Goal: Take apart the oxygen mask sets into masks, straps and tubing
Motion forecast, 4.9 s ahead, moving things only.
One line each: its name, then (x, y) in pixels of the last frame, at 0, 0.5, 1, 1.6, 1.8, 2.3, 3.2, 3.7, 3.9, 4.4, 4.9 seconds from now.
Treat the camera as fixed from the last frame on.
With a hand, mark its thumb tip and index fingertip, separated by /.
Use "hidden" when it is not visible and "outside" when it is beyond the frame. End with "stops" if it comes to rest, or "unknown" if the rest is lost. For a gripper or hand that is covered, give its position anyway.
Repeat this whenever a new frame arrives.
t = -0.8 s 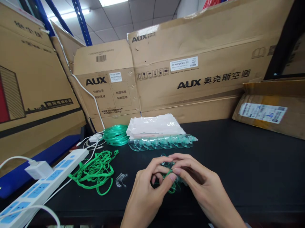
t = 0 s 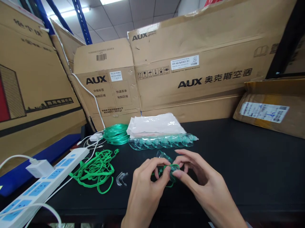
clear green oxygen mask: (168, 166) (170, 167) (177, 159) (181, 158) (180, 157) (179, 161) (175, 166) (172, 174) (173, 178) (180, 189) (180, 189)
green elastic strap: (169, 174) (169, 168) (169, 176) (168, 173) (167, 171) (169, 164) (168, 176) (167, 181) (164, 182) (166, 185) (163, 177)
left hand: (165, 168)/(171, 166) (167, 169)/(172, 165) (157, 158)/(155, 146) (192, 209)/(179, 189) (178, 206)/(173, 183) (156, 165)/(163, 166) (159, 164)/(164, 161) (158, 165)/(163, 169) (158, 164)/(163, 168) (167, 169)/(173, 174) (176, 174)/(174, 165)
right hand: (173, 166)/(174, 154) (184, 159)/(183, 162) (175, 161)/(175, 145) (178, 156)/(179, 146) (179, 157)/(180, 146) (176, 162)/(181, 153) (171, 175)/(171, 159) (169, 189)/(167, 168) (183, 171)/(167, 165) (174, 168)/(172, 175) (175, 166)/(175, 175)

